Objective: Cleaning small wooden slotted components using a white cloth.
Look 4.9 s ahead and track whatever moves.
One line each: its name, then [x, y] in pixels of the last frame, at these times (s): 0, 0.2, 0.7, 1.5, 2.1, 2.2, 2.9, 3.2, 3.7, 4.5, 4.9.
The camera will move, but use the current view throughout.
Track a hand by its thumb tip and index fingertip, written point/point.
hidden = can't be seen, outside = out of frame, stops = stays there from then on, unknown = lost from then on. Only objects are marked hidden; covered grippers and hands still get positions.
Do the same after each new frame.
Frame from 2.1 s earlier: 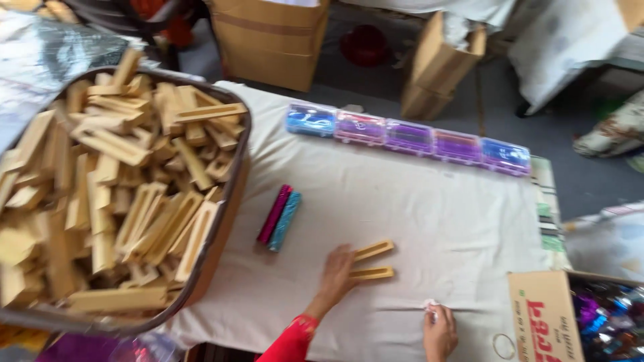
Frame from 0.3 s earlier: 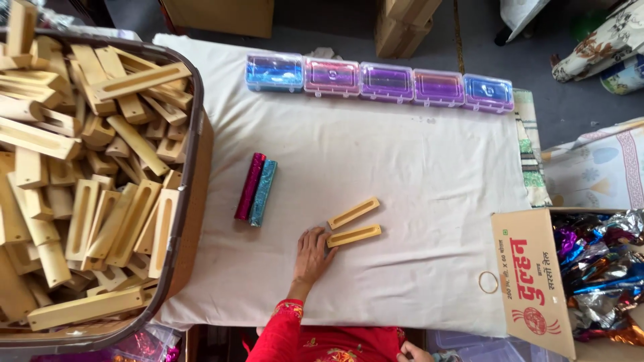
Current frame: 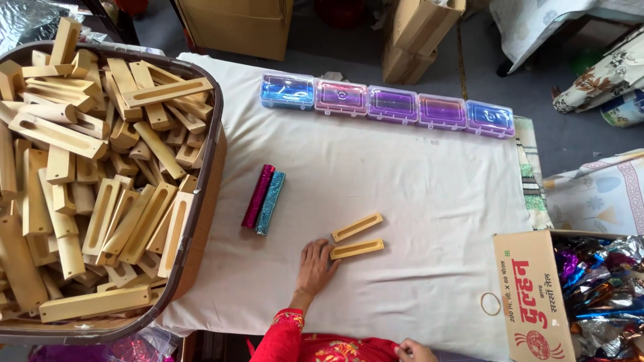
small white cloth: hidden [413, 326] [350, 247] [375, 240] [348, 252] [350, 251] [378, 240] [369, 243] [366, 246] [338, 247] [357, 244]
right hand: [396, 348]/[402, 350] [412, 309]/[415, 313] [353, 255]/[355, 245] [373, 253]/[369, 238] [353, 258]/[350, 248] [358, 259]/[353, 248] [373, 254]/[370, 237] [374, 254]/[368, 243] [368, 253]/[363, 245] [354, 266]/[335, 248] [364, 259]/[355, 241]

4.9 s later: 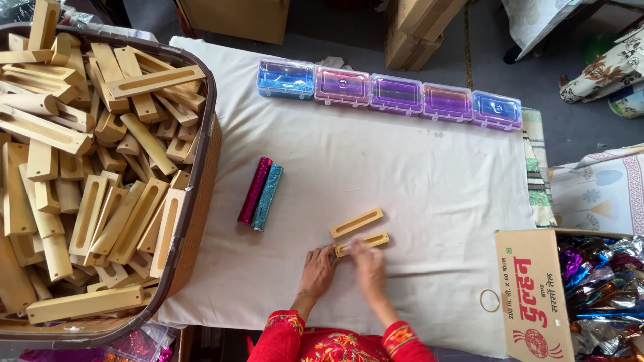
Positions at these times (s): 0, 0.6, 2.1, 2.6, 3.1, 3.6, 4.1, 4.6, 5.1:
small white cloth: [355, 244] [392, 239] [376, 225] [368, 228] [369, 231] [361, 243] [358, 246] [355, 252] [364, 243]
left hand: [338, 261]/[334, 244] [335, 247]/[334, 244] [337, 242]/[340, 248] [339, 241]/[341, 248] [338, 244]/[341, 248] [337, 245]/[340, 246] [348, 258]/[346, 250] [348, 261]/[345, 252] [347, 257]/[341, 244]
right hand: [362, 259]/[354, 241] [396, 249]/[398, 232] [381, 241]/[374, 222] [376, 241]/[366, 225] [378, 249]/[366, 229] [368, 258]/[358, 240] [364, 262]/[355, 248] [367, 267]/[357, 253] [367, 253]/[362, 242]

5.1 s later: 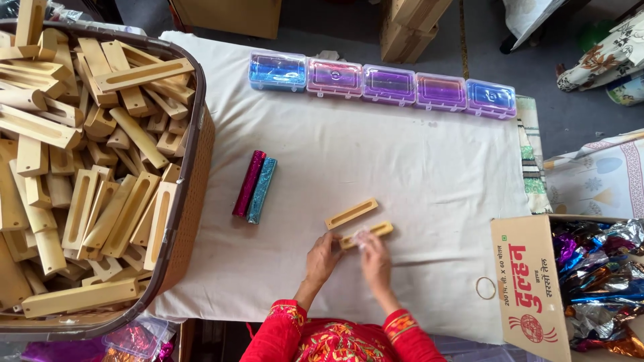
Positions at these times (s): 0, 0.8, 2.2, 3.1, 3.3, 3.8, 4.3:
small white cloth: [361, 237] [379, 239] [357, 244] [346, 245] [361, 242] [361, 244] [382, 256]
right hand: [364, 247]/[359, 236] [384, 245]/[381, 236] [361, 253]/[356, 244] [356, 258]/[345, 244] [367, 252]/[360, 240] [370, 250]/[362, 241] [379, 270]/[383, 256]

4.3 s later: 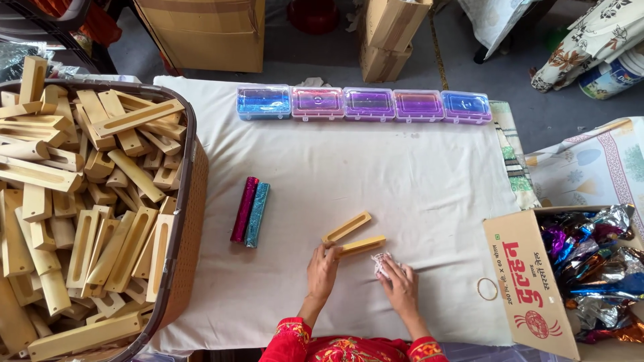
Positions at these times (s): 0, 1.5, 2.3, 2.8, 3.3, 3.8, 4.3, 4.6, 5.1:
small white cloth: [381, 262] [387, 254] [381, 239] [375, 234] [368, 240] [360, 249] [351, 255] [379, 236] [386, 230]
right hand: [380, 276]/[382, 262] [388, 265]/[383, 247] [385, 249]/[379, 236] [376, 247]/[367, 233] [377, 255]/[361, 237] [371, 262]/[353, 245] [365, 270]/[347, 254] [376, 254]/[370, 232] [388, 242]/[383, 223]

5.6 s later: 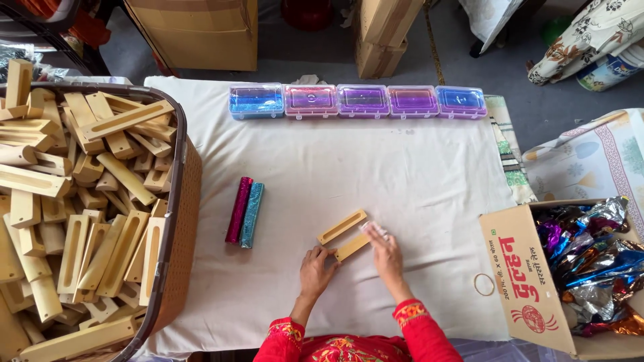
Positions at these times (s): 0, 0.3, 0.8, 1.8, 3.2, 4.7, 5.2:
small white cloth: [372, 230] [384, 246] [338, 254] [385, 238] [347, 252] [333, 254] [344, 248]
right hand: [376, 245]/[365, 228] [382, 259]/[379, 243] [348, 270]/[337, 258] [389, 248]/[387, 232] [339, 273]/[338, 253] [345, 264]/[340, 255] [348, 263]/[337, 249]

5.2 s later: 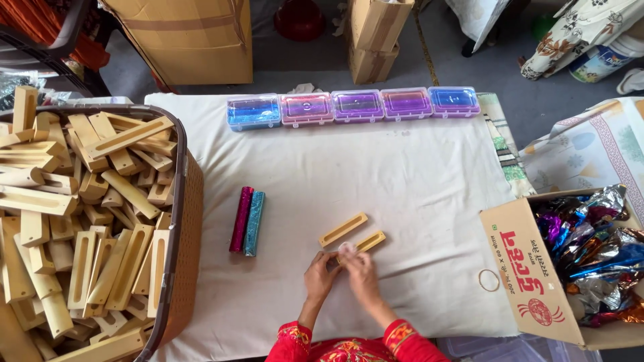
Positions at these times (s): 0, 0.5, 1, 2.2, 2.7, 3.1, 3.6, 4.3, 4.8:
wooden slotted block: [362, 245] [359, 248] [359, 249] [361, 247] [353, 247] [364, 246] [366, 242] [367, 243] [349, 238]
small white cloth: [347, 250] [354, 252] [376, 240] [347, 255] [381, 250] [375, 247] [370, 241] [346, 260] [389, 240]
left hand: [344, 265]/[337, 252] [343, 267]/[336, 254] [343, 268]/[336, 256] [338, 266]/[336, 257] [327, 262]/[330, 253] [344, 270]/[342, 258] [348, 269]/[341, 248] [343, 267]/[341, 255] [338, 259]/[331, 246]
right hand: [352, 265]/[341, 252] [355, 260]/[351, 251] [375, 247]/[371, 241] [350, 269]/[338, 257] [388, 256]/[391, 242] [383, 253]/[381, 239] [375, 249]/[369, 238] [364, 267]/[352, 255] [383, 249]/[387, 239]

